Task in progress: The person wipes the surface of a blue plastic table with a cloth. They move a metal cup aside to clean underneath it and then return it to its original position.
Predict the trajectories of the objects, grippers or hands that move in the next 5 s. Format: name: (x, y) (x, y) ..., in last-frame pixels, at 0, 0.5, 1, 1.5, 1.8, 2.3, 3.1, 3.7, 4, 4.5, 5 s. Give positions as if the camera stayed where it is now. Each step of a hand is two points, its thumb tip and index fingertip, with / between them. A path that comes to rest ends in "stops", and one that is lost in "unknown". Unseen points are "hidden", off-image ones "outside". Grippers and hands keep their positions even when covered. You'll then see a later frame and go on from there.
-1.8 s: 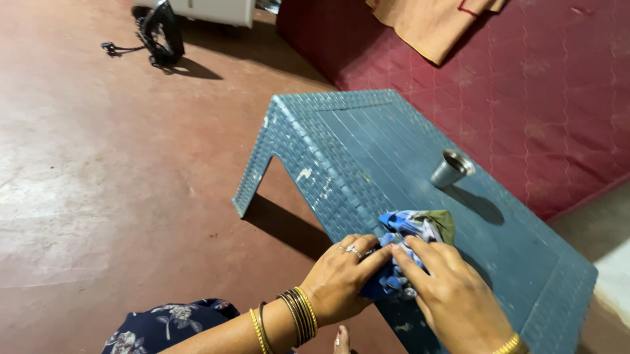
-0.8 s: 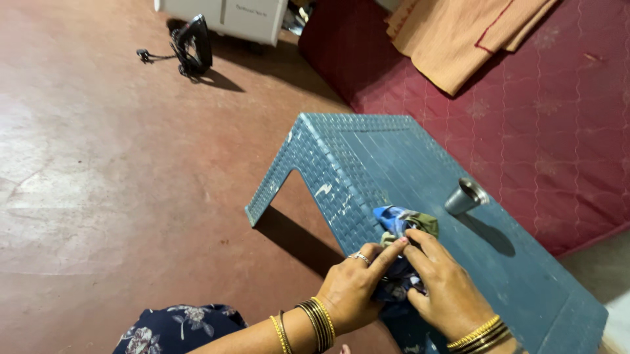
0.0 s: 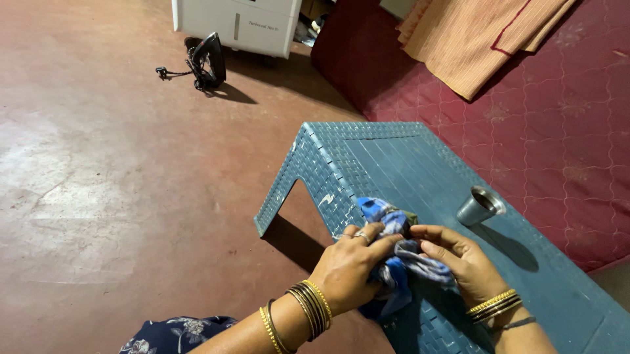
blue checked cloth: (399, 254) (367, 199) (370, 198) (383, 211) (363, 186) (398, 215) (369, 221) (367, 212) (370, 212) (348, 195) (339, 185)
left hand: (382, 286)/(401, 235) (369, 222)/(359, 181) (368, 210)/(359, 176) (390, 223)/(372, 194) (370, 188)/(358, 159) (402, 233)/(395, 199) (354, 220)/(358, 185) (349, 236)/(354, 198) (352, 250)/(354, 205) (353, 220)/(341, 188) (340, 212)/(321, 189)
right hand: (426, 247)/(413, 233) (420, 251)/(411, 237) (420, 250)/(412, 234) (421, 250)/(414, 234) (419, 251)/(411, 233) (398, 250)/(425, 190) (389, 227)/(360, 183) (388, 228)/(362, 189) (369, 253)/(358, 194) (360, 219)/(345, 198) (353, 204)/(341, 165)

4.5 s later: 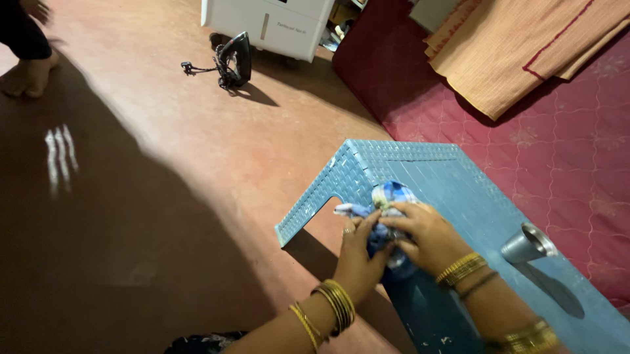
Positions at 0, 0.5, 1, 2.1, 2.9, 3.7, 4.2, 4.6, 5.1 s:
blue checked cloth: (386, 218) (376, 207) (353, 165) (407, 241) outside outside outside outside outside
left hand: (390, 246)/(380, 211) (377, 236)/(357, 210) (349, 198)/(333, 155) (399, 302)/(383, 241) outside outside outside outside (531, 345)/(526, 308)
right hand: (397, 245)/(382, 221) (390, 228)/(380, 187) (357, 186)/(345, 158) (409, 289)/(393, 241) outside outside outside outside outside

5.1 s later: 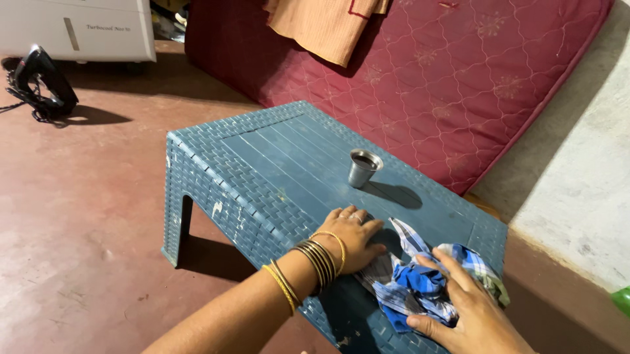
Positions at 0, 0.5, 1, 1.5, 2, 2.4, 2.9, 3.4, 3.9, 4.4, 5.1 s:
blue checked cloth: (428, 282) (426, 281) (430, 284) (440, 262) (466, 207) (460, 223) (484, 297) (514, 237) (481, 200) (464, 210) (479, 228)
left hand: (385, 250)/(381, 221) (388, 257)/(376, 226) (387, 257)/(374, 225) (388, 244)/(372, 226) (381, 248)/(368, 224) (381, 249)/(370, 222) (380, 250)/(370, 223) (381, 250)/(370, 224) (378, 248)/(366, 224) stops
right hand: (412, 319)/(419, 257) (415, 313)/(430, 256) (422, 316)/(439, 263) (450, 280)/(459, 247) (473, 213)/(493, 200) (461, 246)/(470, 235) (508, 328)/(492, 297) (536, 254)/(552, 225) (498, 207)/(516, 199) (458, 219)/(472, 202) (359, 170)/(381, 140)

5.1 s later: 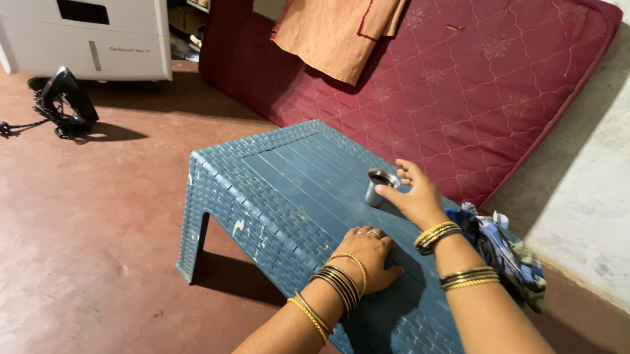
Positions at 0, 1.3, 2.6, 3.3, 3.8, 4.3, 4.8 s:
blue checked cloth: (502, 251) (502, 251) (502, 251) (502, 251) (502, 251) (502, 251) (491, 243)
small metal cup: (381, 187) (409, 218) (446, 258) (459, 280) (414, 225) (405, 223) (405, 223)
left hand: (401, 273)/(386, 248) (377, 235)/(368, 212) (380, 239)/(371, 224) stops
right hand: (379, 191)/(399, 162) (400, 218)/(426, 184) (440, 266)/(469, 218) (457, 292)/(484, 238) (409, 232)/(434, 189) (432, 226)/(454, 192) (498, 264)/(508, 246)

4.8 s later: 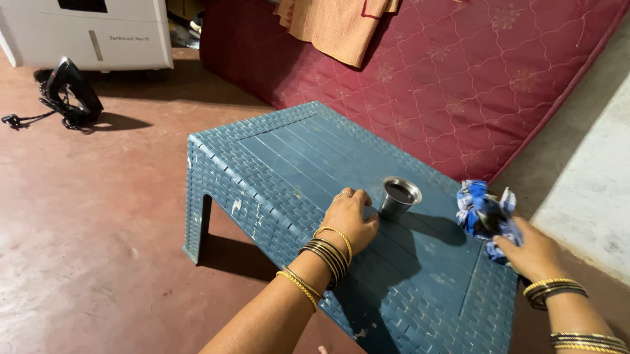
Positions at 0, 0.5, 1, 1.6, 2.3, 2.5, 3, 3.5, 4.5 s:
blue checked cloth: (489, 218) (581, 260) (596, 312) hidden hidden hidden hidden hidden (527, 346)
small metal cup: (398, 198) (398, 198) (398, 198) (397, 193) (428, 196) (420, 192) (368, 169) stops
left hand: (375, 218)/(366, 202) (376, 217)/(367, 201) (376, 219)/(367, 202) (374, 218)/(367, 203) (378, 220)/(369, 203) (378, 219)/(369, 202) (378, 217)/(368, 203) (377, 218)/(368, 205) (392, 238)/(381, 213)
right hand: (496, 239)/(508, 221) (596, 281)/(612, 277) (608, 273)/(626, 266) (381, 199)/(404, 160) (413, 202)/(436, 168) (405, 199)/(429, 163) (354, 179)/(378, 142) (401, 207)/(415, 154) (482, 314)/(465, 317)

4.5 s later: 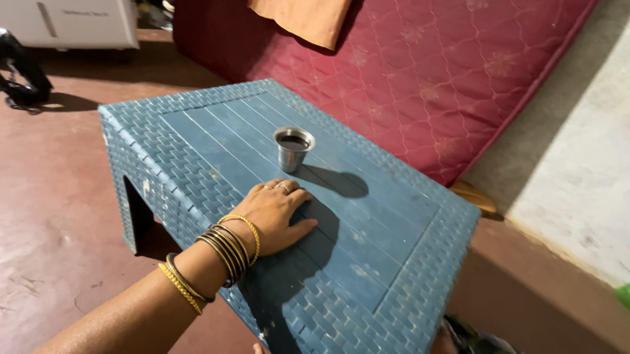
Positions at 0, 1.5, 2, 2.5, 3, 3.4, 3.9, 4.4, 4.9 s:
blue checked cloth: (477, 340) (583, 203) (461, 217) (444, 155) (418, 210) (414, 186) (420, 186) (433, 150) (434, 209)
right hand: (439, 306)/(423, 310) (607, 101)/(578, 79) (519, 151)/(510, 135) (535, 84)/(510, 77) (415, 219)/(430, 191) (403, 205)/(424, 189) (409, 209)/(424, 196) (448, 169)/(453, 132) (434, 207)/(439, 189)

